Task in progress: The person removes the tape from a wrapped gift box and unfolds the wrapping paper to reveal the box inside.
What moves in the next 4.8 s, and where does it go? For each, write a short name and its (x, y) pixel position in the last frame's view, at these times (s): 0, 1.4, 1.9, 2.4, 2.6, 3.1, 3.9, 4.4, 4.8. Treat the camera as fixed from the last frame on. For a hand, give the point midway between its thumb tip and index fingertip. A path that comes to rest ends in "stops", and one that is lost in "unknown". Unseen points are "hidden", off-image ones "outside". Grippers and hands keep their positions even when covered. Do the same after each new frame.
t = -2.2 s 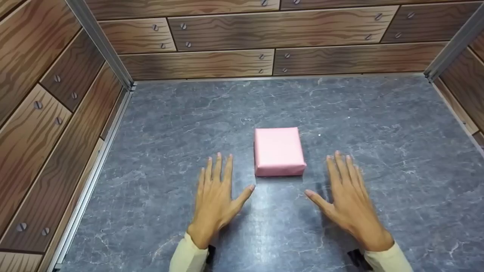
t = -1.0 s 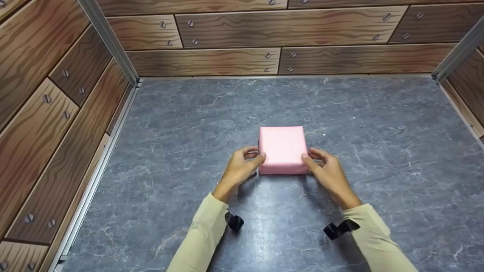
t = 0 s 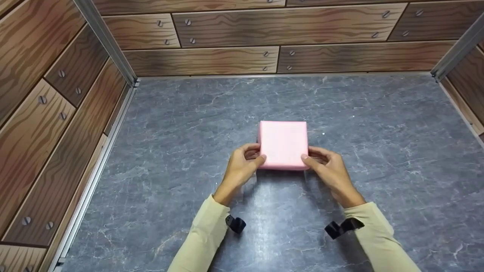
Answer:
pink wrapped gift box: (284, 145) (286, 148) (287, 154) (283, 161) (283, 162) stops
left hand: (270, 155) (266, 148) (265, 149) (269, 155) (269, 159) (269, 166) (271, 166) (292, 166) (295, 169)
right hand: (309, 155) (320, 145) (320, 148) (311, 159) (309, 163) (308, 169) (310, 167) (309, 158) (303, 160)

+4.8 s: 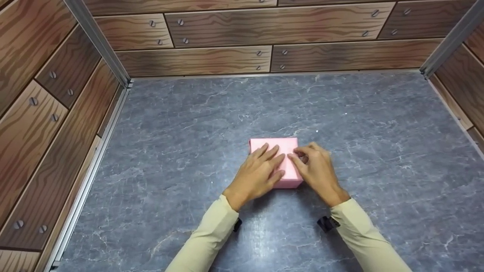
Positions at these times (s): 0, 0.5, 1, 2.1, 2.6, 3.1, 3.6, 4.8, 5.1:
right hand: (297, 157) (300, 157) (304, 155) (310, 156) (312, 156) (316, 156) (319, 157) (297, 179) (300, 177)

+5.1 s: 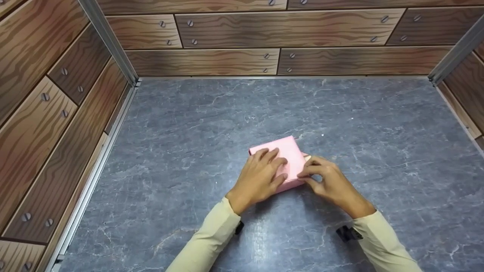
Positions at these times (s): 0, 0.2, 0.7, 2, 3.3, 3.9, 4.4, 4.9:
right hand: (304, 181) (307, 179) (303, 174) (304, 169) (297, 167) (298, 168) (302, 167) (307, 166)

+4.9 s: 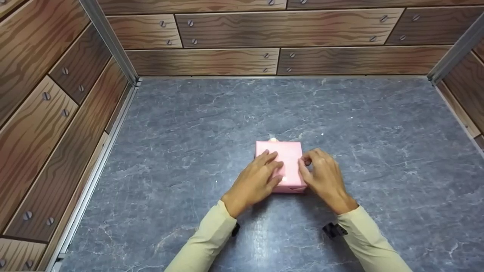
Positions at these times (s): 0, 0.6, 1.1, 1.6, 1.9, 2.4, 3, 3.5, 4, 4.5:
right hand: (307, 165) (314, 164) (317, 164) (321, 165) (323, 166) (326, 167) (323, 169) (325, 170) (324, 167) (312, 170)

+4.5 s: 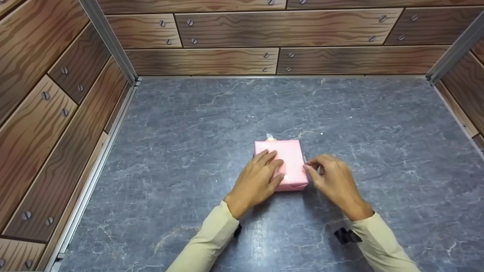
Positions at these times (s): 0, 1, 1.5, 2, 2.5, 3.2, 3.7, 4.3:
right hand: (311, 169) (304, 180) (307, 175) (302, 171) (303, 169) (305, 167) (306, 164) (299, 165)

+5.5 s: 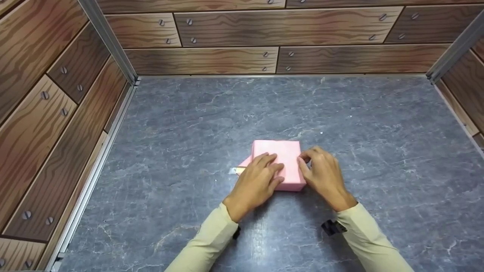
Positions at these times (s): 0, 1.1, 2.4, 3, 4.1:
left hand: (288, 174) (288, 174) (287, 175) (283, 179) (276, 164)
right hand: (305, 162) (316, 162) (325, 163) (327, 163) (309, 164)

